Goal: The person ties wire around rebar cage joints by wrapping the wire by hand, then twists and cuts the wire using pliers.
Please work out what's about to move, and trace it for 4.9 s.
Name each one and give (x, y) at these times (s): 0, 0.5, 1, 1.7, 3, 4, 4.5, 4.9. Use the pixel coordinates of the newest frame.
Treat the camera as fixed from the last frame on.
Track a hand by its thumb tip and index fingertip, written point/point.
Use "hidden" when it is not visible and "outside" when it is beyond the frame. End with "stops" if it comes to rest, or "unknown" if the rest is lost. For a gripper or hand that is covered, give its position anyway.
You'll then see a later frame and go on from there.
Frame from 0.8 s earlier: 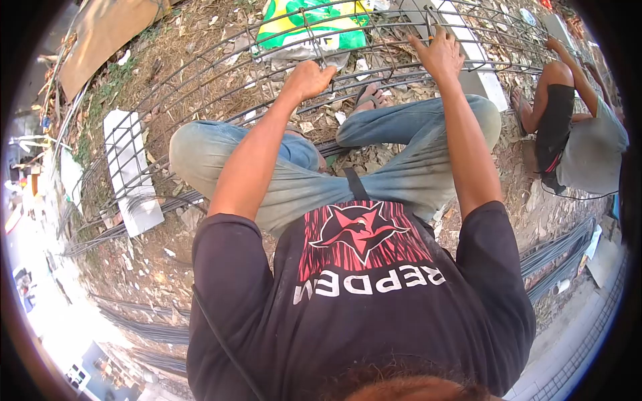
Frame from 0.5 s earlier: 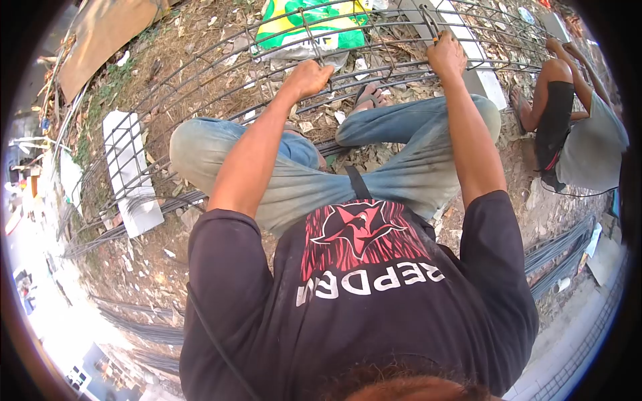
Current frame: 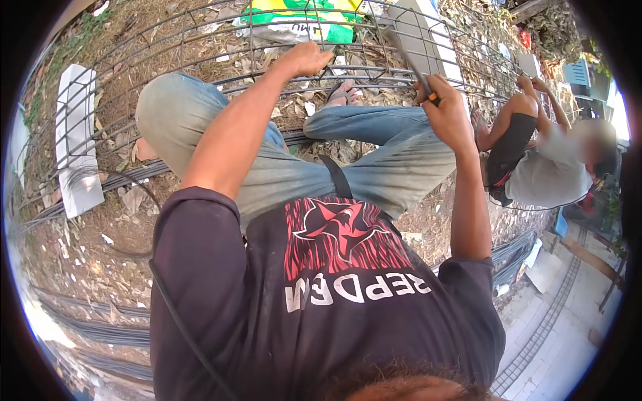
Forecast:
metal pliers with orange-trimmed handles: (414, 69) (368, 71) (364, 70) (332, 103) (344, 111) (353, 99) (347, 96) (352, 105)
left hand: (332, 54)/(311, 70) (334, 53)/(316, 65) (335, 54)/(325, 57) (334, 55)/(319, 63) (330, 52)/(309, 73) stops
right hand: (426, 100)/(419, 86) (393, 84)/(388, 59) (386, 85)/(382, 64) (322, 126)/(338, 118) (356, 110)/(334, 128) (357, 132)/(372, 111) (355, 122)/(352, 127) (349, 129)/(356, 117)

